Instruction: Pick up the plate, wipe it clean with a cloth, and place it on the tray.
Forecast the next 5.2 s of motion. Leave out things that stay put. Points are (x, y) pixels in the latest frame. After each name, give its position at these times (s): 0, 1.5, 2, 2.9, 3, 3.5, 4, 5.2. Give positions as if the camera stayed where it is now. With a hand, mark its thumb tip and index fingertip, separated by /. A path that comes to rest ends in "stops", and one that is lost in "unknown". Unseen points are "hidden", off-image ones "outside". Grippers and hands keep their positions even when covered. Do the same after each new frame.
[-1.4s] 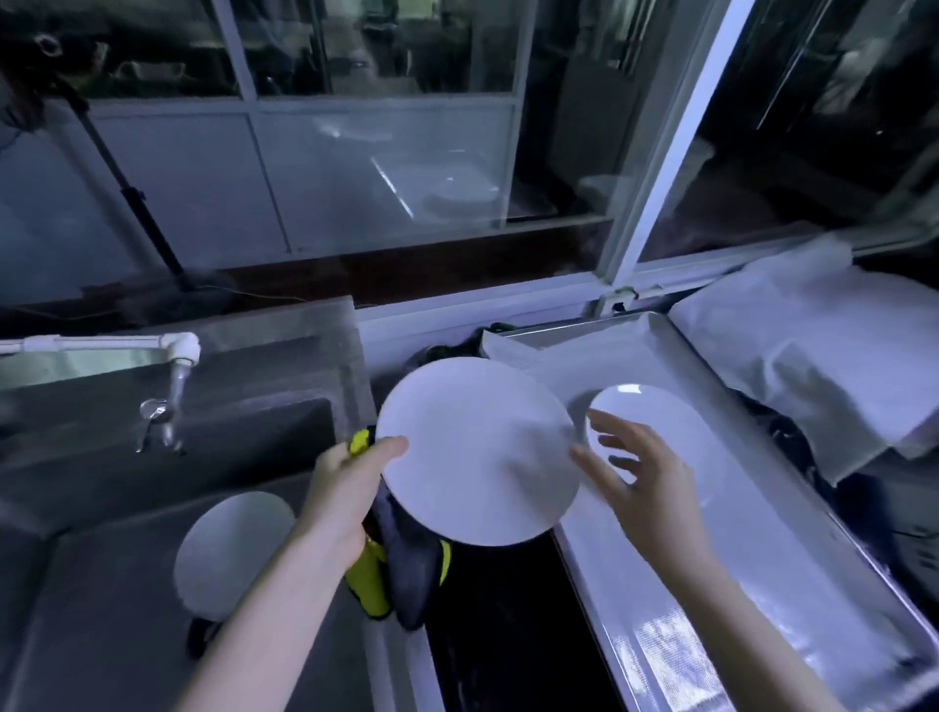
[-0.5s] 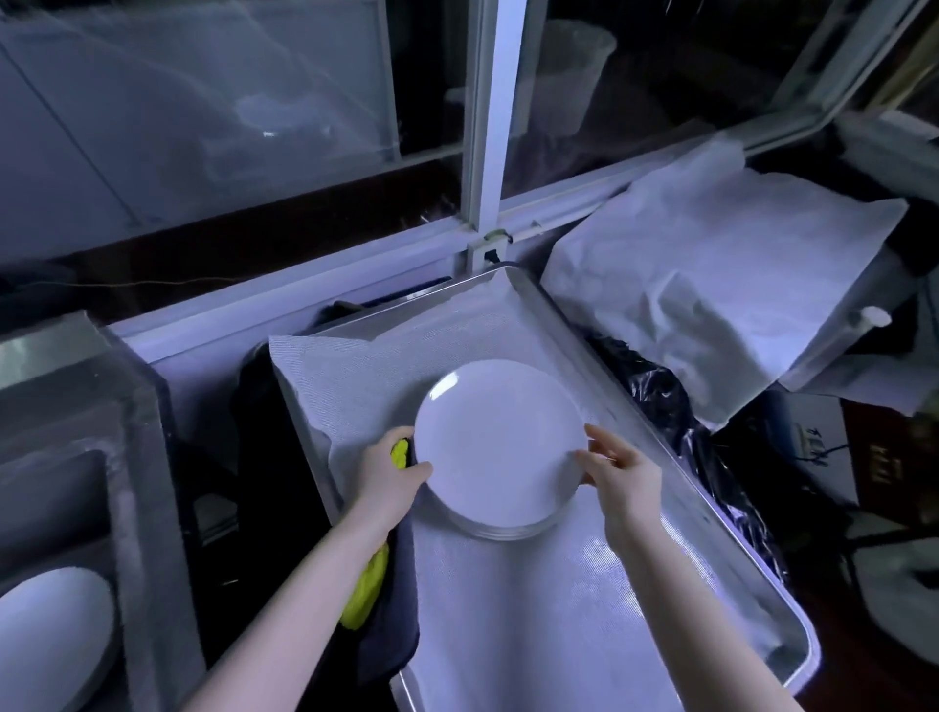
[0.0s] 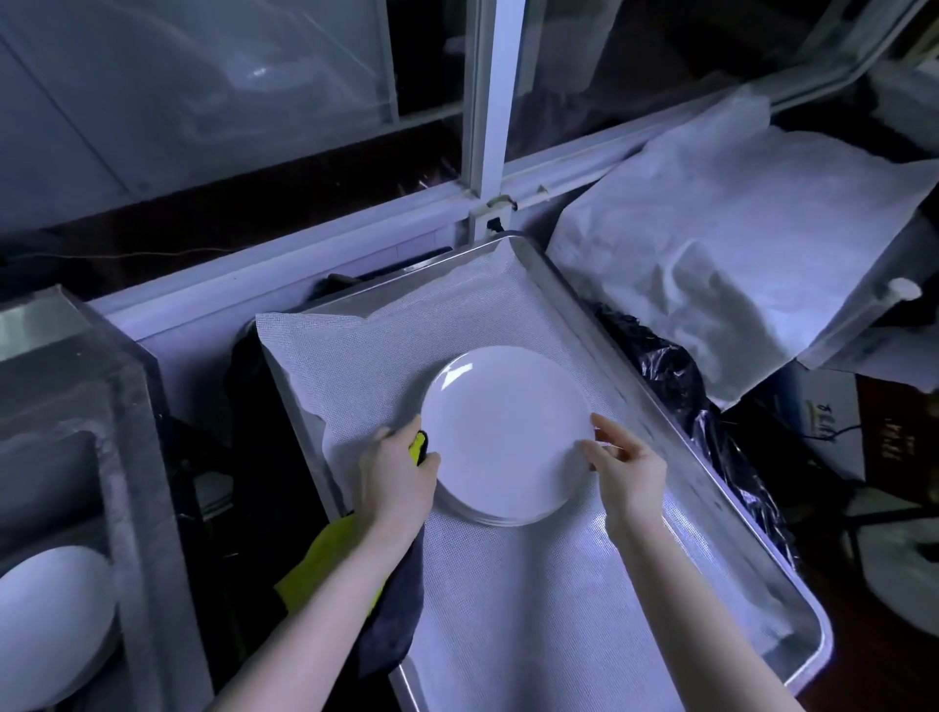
white plate: (506, 432) hidden hidden hidden hidden hidden hidden (458, 459)
white plate: (44, 627) (44, 627) (44, 627) (43, 626) (40, 625) outside outside outside
yellow and gray cloth: (359, 580) outside outside outside outside outside outside outside
left hand: (429, 449)/(422, 408) outside outside outside outside outside outside outside
right hand: (582, 448)/(589, 417) outside (36, 635)/(82, 596) (83, 614)/(111, 600) (83, 614)/(100, 599) (15, 639)/outside outside outside

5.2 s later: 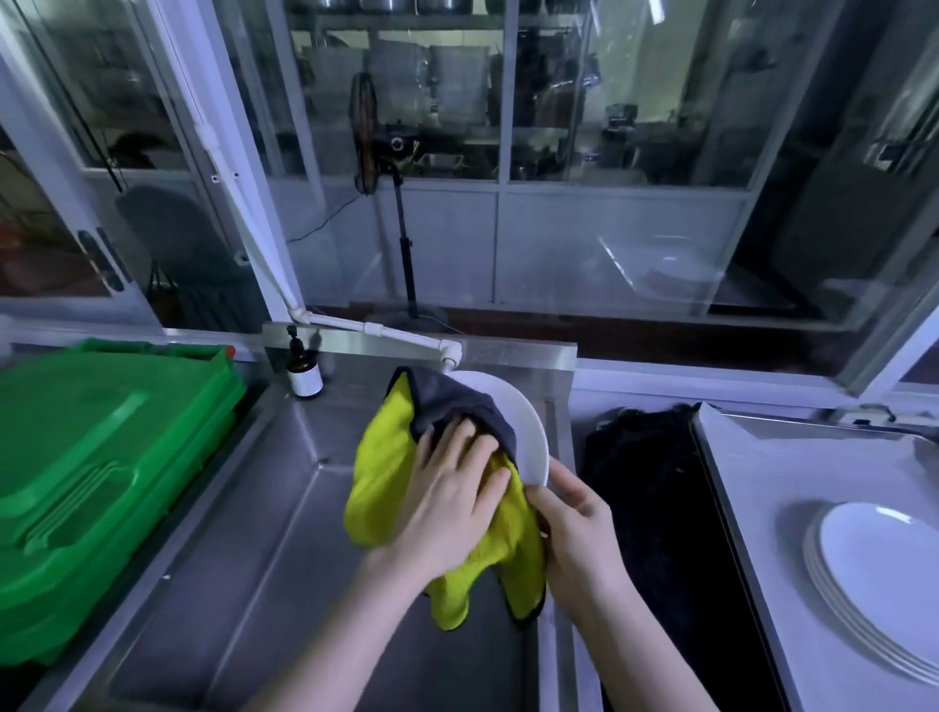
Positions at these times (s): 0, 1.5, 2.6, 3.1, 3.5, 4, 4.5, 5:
white plate: (481, 448) (495, 427) (477, 482) (470, 487) (451, 453) (461, 424) (462, 409) (478, 453)
yellow and gray cloth: (437, 492) (414, 500) (422, 531) (411, 516) (410, 520) (421, 501) (427, 481) (407, 464)
left hand: (500, 467)/(491, 454) (431, 470)/(439, 443) (423, 429)/(409, 441) (432, 425)/(421, 426) (381, 414)/(378, 444) (396, 400)/(403, 414) (387, 395)/(398, 420) (433, 391)/(404, 408)
right hand: (516, 488)/(503, 453) (545, 451)/(543, 404) (517, 421)/(495, 415) (497, 419)/(474, 411) (501, 409)/(495, 406) (533, 365)/(520, 392) (546, 363)/(523, 382) (480, 365)/(508, 391)

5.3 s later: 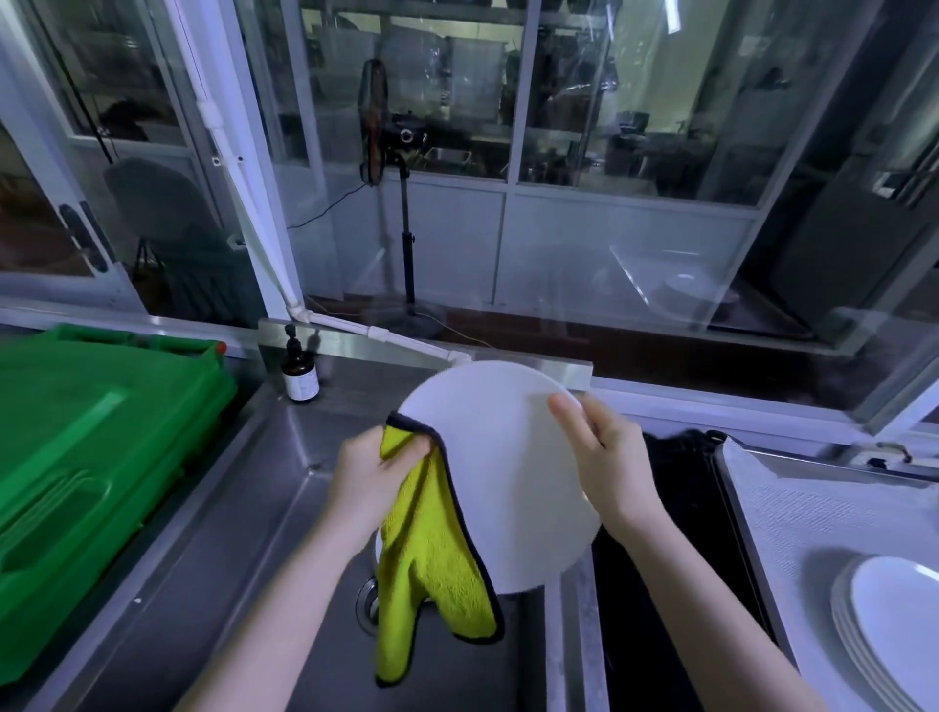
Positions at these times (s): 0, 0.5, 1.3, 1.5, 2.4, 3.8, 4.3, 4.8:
white plate: (496, 477) (483, 443) (475, 446) (491, 471) (507, 507) (492, 480) (470, 458) (497, 495)
yellow and gray cloth: (431, 546) (440, 526) (449, 557) (428, 541) (417, 518) (413, 521) (436, 548) (401, 527)
left hand: (423, 436)/(417, 452) (405, 430)/(416, 451) (400, 432)/(409, 453) (418, 418)/(412, 442) (464, 431)/(443, 448) (425, 414)/(421, 432) (399, 433)/(405, 449) (428, 431)/(428, 445)
right hand: (555, 394)/(574, 442) (577, 406)/(573, 461) (554, 414)/(557, 472) (539, 383)/(528, 390) (497, 413)/(553, 436) (516, 384)/(536, 403) (554, 408)/(547, 457) (522, 391)/(538, 437)

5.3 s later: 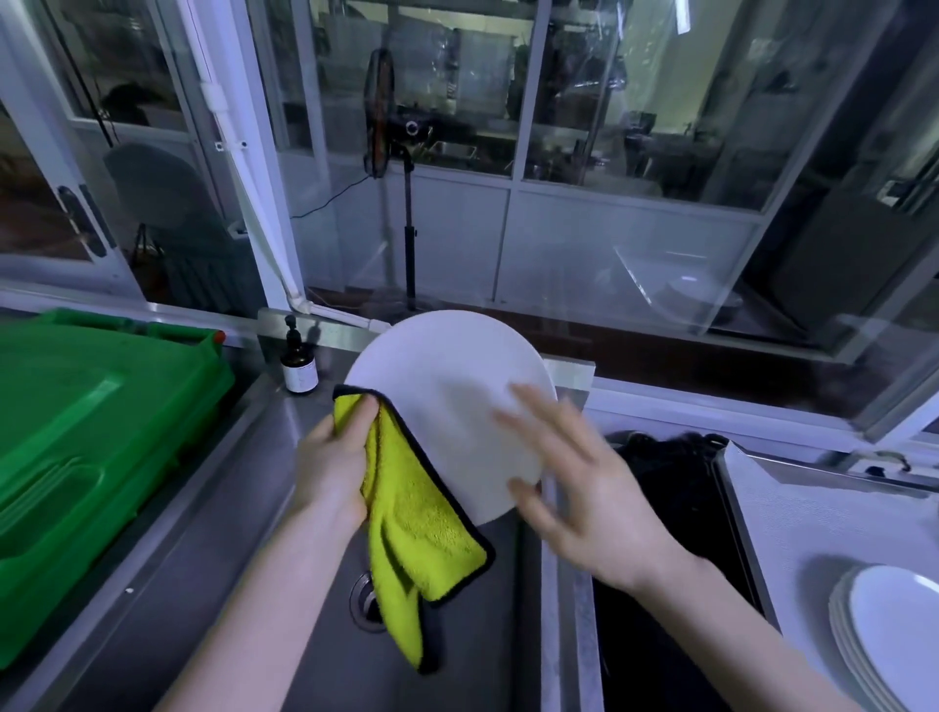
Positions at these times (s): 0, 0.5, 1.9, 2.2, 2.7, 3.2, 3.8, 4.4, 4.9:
white plate: (450, 418) (456, 436) (499, 454) (494, 418) (493, 417) (501, 429) (482, 492) (484, 471) (493, 463)
yellow and gray cloth: (411, 521) (387, 528) (411, 506) (440, 493) (471, 477) (414, 530) (427, 490) (421, 507) (420, 491)
left hand: (375, 396)/(381, 412) (352, 376)/(372, 390) (422, 480)/(411, 433) (517, 531)/(517, 474) (534, 515)/(544, 455) (405, 441)/(401, 410) (455, 423)/(455, 369) (472, 459)/(465, 404) (480, 455)/(475, 403)
right hand: (510, 478)/(497, 410) (484, 493)/(439, 462) (556, 436)/(526, 428) (548, 413)/(519, 404) (547, 405)/(513, 407) (568, 410)/(531, 401) (522, 448)/(494, 448) (527, 438)/(497, 440) (536, 432)/(507, 431)

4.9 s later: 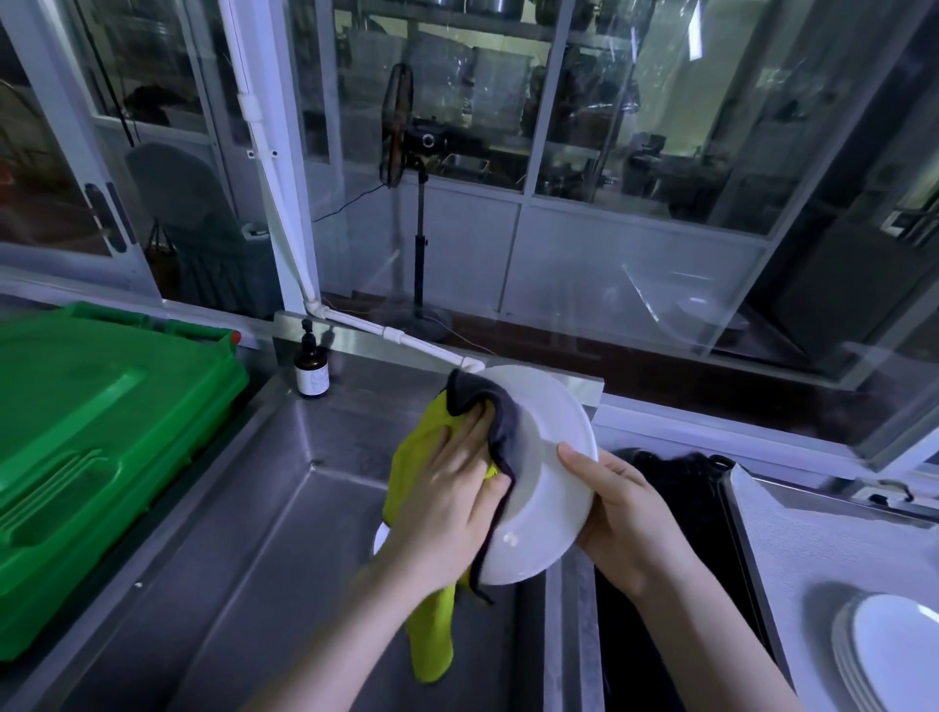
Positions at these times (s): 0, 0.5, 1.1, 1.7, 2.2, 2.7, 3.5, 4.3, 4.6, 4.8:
white plate: (514, 474) (504, 484) (510, 496) (601, 530) (771, 569) outside (889, 698) (920, 685) stops
yellow and gray cloth: (440, 499) (457, 493) (388, 504) (471, 601) (735, 685) outside outside (798, 678) (639, 586) (530, 585)
left hand: (500, 466)/(495, 415) (510, 475)/(514, 429) (443, 465)/(423, 440) (547, 469)/(533, 481) (762, 541)/(758, 525) (926, 666)/(924, 672) (859, 650)/(888, 623) (788, 573)/(815, 559) (613, 479)/(622, 465) (526, 493)/(502, 432)
right hand: (558, 447)/(527, 444) (543, 454)/(513, 451) (513, 472)/(503, 476) (615, 588)/(577, 530) outside outside outside (817, 689)/(823, 606) (628, 628)/(649, 557) (529, 565)/(545, 512)

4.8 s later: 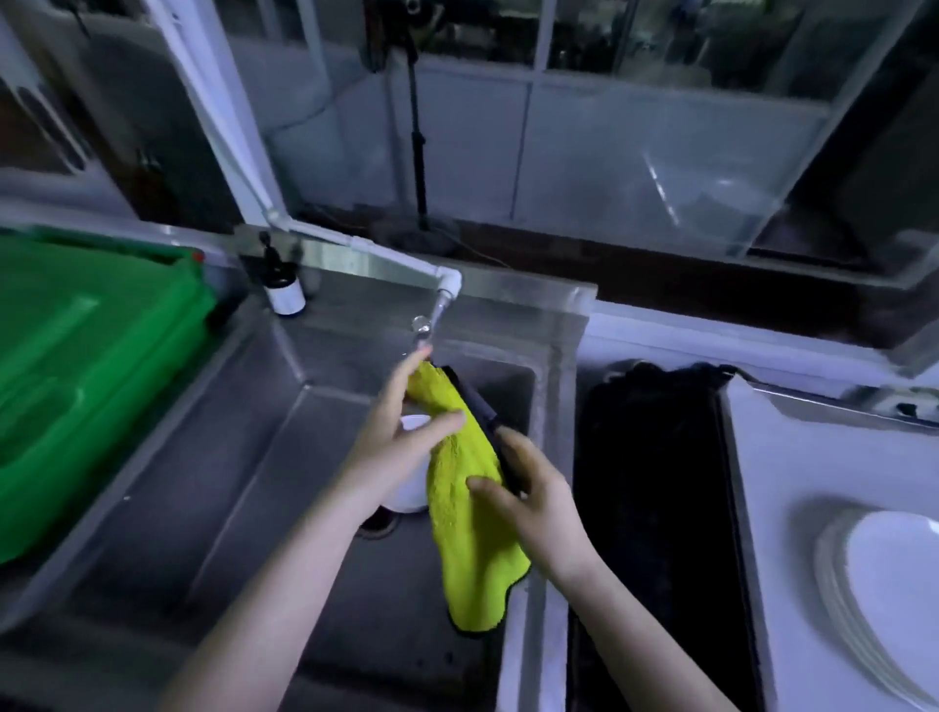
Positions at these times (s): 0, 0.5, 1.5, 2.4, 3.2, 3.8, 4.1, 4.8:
white plate: (409, 464) (409, 464) (410, 456) (379, 438) (354, 429) (344, 403) (322, 396) (297, 416)
yellow and gray cloth: (469, 506) (303, 500) (356, 482) (311, 435) (333, 396) (324, 357) (326, 410) (331, 403)
left hand: (464, 414)/(440, 347) (320, 463)/(326, 472) (368, 473)/(373, 455) (320, 446)/(305, 400) (329, 416)/(349, 369) (327, 369)/(347, 325) (323, 432)/(366, 386) (341, 412)/(380, 364)
right hand: (473, 485)/(489, 433) (371, 432)/(365, 434) (442, 469)/(454, 468) (421, 457)/(413, 427) (402, 452)/(400, 413) (400, 429)/(392, 396) (384, 420)/(373, 393) (357, 433)/(359, 411)

